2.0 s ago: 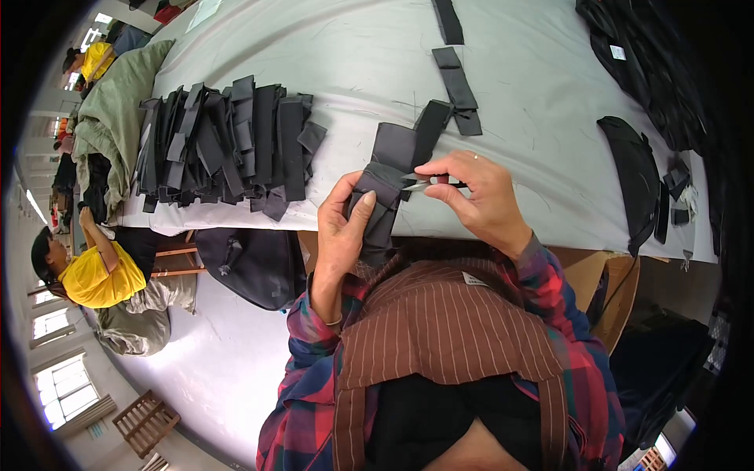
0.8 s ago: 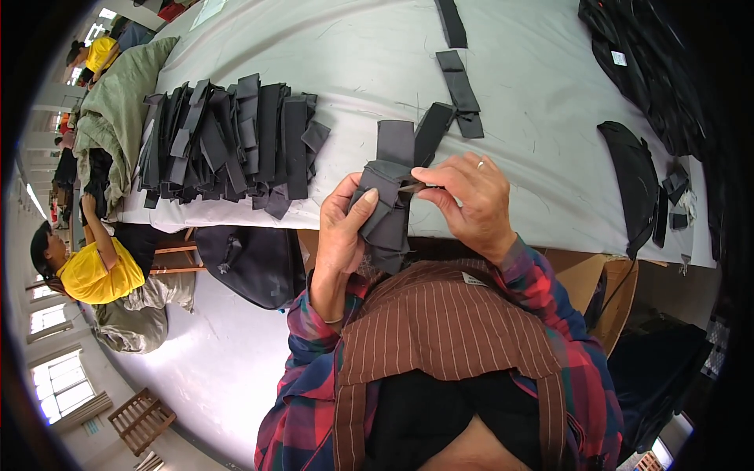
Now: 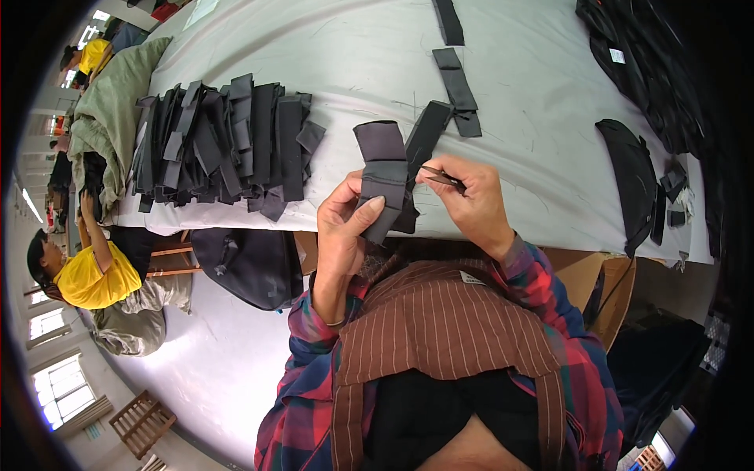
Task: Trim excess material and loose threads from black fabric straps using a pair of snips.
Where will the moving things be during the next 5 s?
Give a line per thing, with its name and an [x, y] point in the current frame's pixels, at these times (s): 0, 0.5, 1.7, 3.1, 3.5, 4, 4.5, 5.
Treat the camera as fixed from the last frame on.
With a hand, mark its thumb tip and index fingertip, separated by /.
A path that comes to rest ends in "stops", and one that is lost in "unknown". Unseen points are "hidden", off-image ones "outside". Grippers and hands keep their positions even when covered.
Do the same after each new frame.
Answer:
black fabric strap: [384, 184] [383, 184] [371, 179] [382, 179] [367, 174] [354, 173] [353, 174] [362, 177]
thread snips: [444, 179] [429, 174] [433, 168] [426, 214] [432, 186] [433, 195] [401, 215] [411, 209]
left hand: [381, 201]/[379, 193] [371, 191]/[375, 172] [376, 214]/[375, 195] [385, 195]/[383, 174] [383, 193]/[379, 175] [369, 183]/[365, 173] [369, 183]/[363, 172] [352, 180]/[367, 170]
right hand: [423, 180]/[425, 173] [421, 181]/[421, 160] [423, 176]/[421, 158] [411, 219]/[404, 211] [407, 193]/[414, 190] [415, 213]/[409, 193] [398, 220]/[396, 209] [412, 215]/[407, 204]

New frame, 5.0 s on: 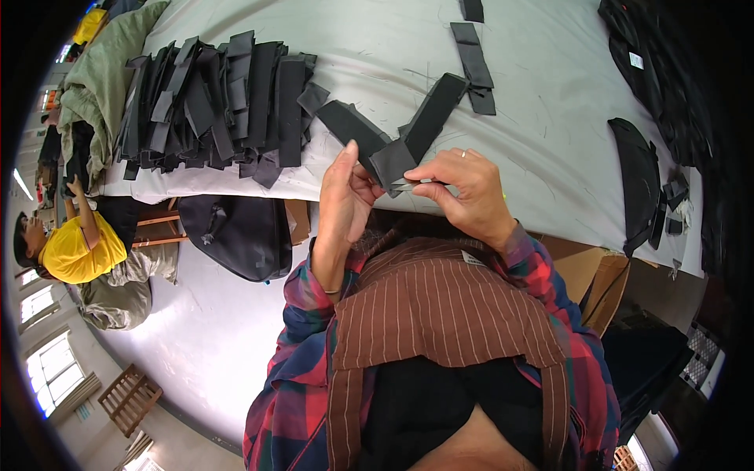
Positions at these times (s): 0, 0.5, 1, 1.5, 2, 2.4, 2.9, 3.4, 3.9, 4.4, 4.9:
black fabric strap: [368, 145] [371, 141] [366, 138] [370, 141] [402, 198] [388, 205] [389, 206] [391, 204] [393, 204] [376, 203] [383, 206]
thread snips: [419, 183] [424, 187] [447, 166] [455, 165] [449, 161] [442, 136] [416, 149] [408, 143] [419, 137] [408, 177] [405, 177]
left hand: [357, 146]/[373, 137] [386, 162]/[377, 141] [377, 158]/[371, 136] [376, 157]/[379, 140] [403, 166]/[410, 136] [377, 150]/[395, 155] [377, 150]/[395, 155] [382, 151]/[396, 145] [356, 139]/[384, 140] [343, 147]/[370, 156] [347, 151]/[373, 157]
right hand: [420, 189]/[416, 177] [422, 193]/[423, 182] [443, 173]/[441, 162] [429, 182]/[428, 155] [418, 160]/[416, 159] [422, 140]/[425, 125] [422, 150]/[416, 139] [422, 145]/[414, 134] [396, 143]/[396, 135] [408, 184]/[400, 170] [405, 178]/[394, 171]

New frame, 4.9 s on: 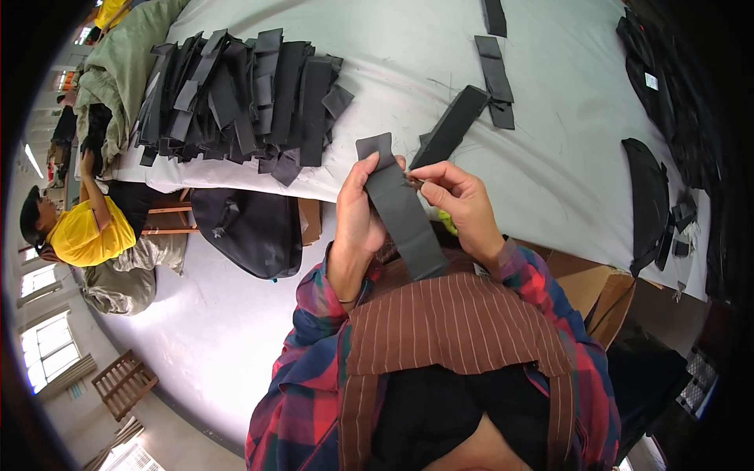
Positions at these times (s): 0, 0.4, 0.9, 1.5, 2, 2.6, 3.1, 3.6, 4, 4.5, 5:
black fabric strap: [401, 212] [412, 217] [408, 215] [408, 215] [410, 220] [414, 224] [413, 219] [414, 215] [423, 225] stops
thread snips: [424, 185] [437, 200] [435, 195] [440, 191] [446, 195] [441, 198] [440, 194] [417, 236] [434, 213] [423, 210] [443, 195]
left hand: [369, 155]/[394, 163] [388, 155]/[398, 151] [379, 153]/[385, 147] [382, 156]/[387, 149] [385, 159]/[405, 168] [395, 163]/[406, 158] [389, 160]/[403, 158] [394, 154]/[428, 170] [380, 144]/[421, 167] [392, 143]/[426, 172] [390, 143]/[427, 170]
right hand: [424, 185]/[413, 178] [437, 203]/[425, 187] [436, 199]/[437, 186] [438, 196]/[437, 182] [448, 202]/[444, 188] [445, 199]/[450, 192] [437, 211]/[422, 199] [430, 248]/[403, 243] [435, 221]/[431, 202] [426, 215]/[428, 204] [438, 200]/[436, 188]

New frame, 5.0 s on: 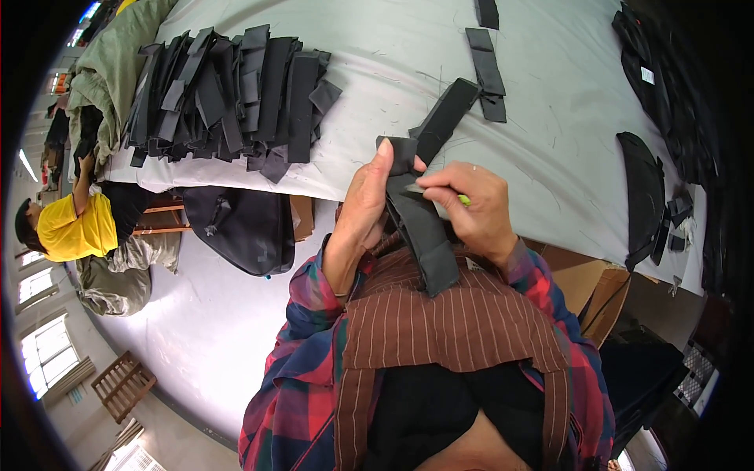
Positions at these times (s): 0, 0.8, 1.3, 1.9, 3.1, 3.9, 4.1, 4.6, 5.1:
black fabric strap: [416, 219] [426, 227] [405, 183] [400, 154] [404, 173] [398, 140] [410, 143] [418, 152] [408, 143]
thread snips: [431, 191] [477, 172] [480, 171] [449, 195] [454, 154] [440, 178] [424, 172] [452, 168] [427, 174]
left hand: [377, 139]/[416, 165] [425, 209]/[419, 157] [402, 188]/[380, 137] [383, 149]/[376, 149] [409, 189]/[382, 145] [382, 181]/[378, 178] [391, 190]/[386, 187] [391, 190]/[389, 181] [388, 185]/[388, 179]
right hand: [427, 195]/[424, 183] [443, 171]/[441, 146] [451, 179]/[442, 164] [425, 196]/[423, 193] [428, 153]/[436, 151] [422, 184]/[414, 164] [411, 176]/[406, 159] [432, 173]/[434, 169] [424, 180]/[424, 165]

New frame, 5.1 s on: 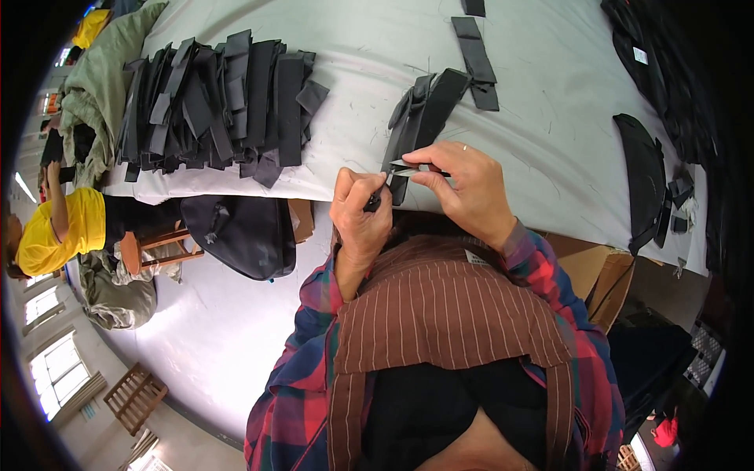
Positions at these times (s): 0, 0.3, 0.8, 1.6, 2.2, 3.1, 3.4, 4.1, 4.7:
black fabric strap: [399, 138] [404, 138] [403, 141] [383, 161] [377, 147] [338, 156] [333, 157] [342, 157] [348, 156]
thread snips: [419, 168] [415, 170] [431, 160] [434, 166] [427, 207] [419, 186] [415, 177] [420, 165] [414, 166]
left hand: [382, 182]/[381, 176] [385, 185]/[385, 178] [384, 184]/[381, 181] [388, 183]/[372, 169] [369, 182]/[373, 160] [333, 151]/[330, 143] [326, 154]/[330, 151] [358, 167]/[345, 161] [377, 174]/[355, 170]
right hand: [418, 175]/[416, 160] [421, 174]/[417, 162] [430, 171]/[428, 153] [424, 169]/[411, 152] [432, 190]/[406, 181] [425, 192]/[406, 175] [416, 187]/[408, 163] [421, 169]/[416, 158] [421, 170]/[424, 165]

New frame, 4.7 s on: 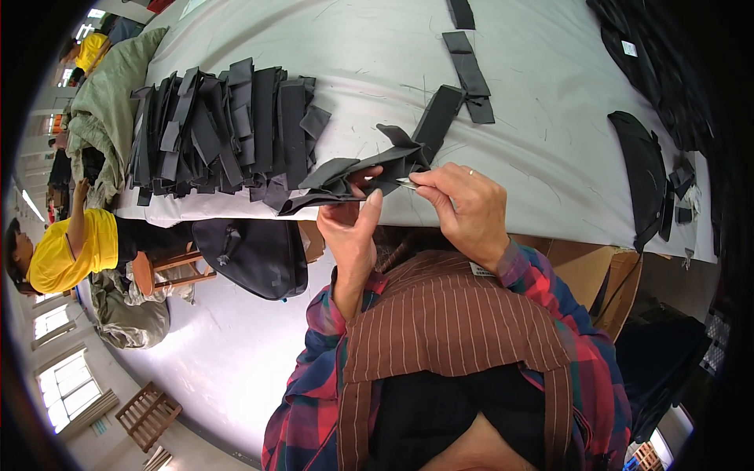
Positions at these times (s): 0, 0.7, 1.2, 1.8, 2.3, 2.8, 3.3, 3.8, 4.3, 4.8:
black fabric strap: [351, 178] [356, 184] [358, 187] [374, 185] [388, 200] [392, 204] [393, 204] [395, 210] [393, 223] [388, 225]
thread snips: [415, 184] [401, 185] [397, 184] [434, 164] [417, 159] [417, 165] [416, 167] [414, 150] [417, 148] [418, 159]
left hand: [380, 193]/[359, 191] [390, 207]/[364, 177] [399, 212]/[372, 183] [359, 182]/[360, 172] [377, 187]/[361, 159] [380, 190]/[366, 162] [380, 192]/[369, 158] [397, 193]/[383, 156] [401, 213]/[392, 168] [392, 214]/[389, 168]
right hand: [421, 188]/[424, 183] [408, 188]/[402, 181] [411, 188]/[406, 181] [430, 169]/[425, 153] [425, 161]/[418, 147] [427, 166]/[420, 154] [427, 168]/[420, 156] [429, 151]/[418, 138] [428, 153]/[424, 146] [435, 159]/[412, 148]

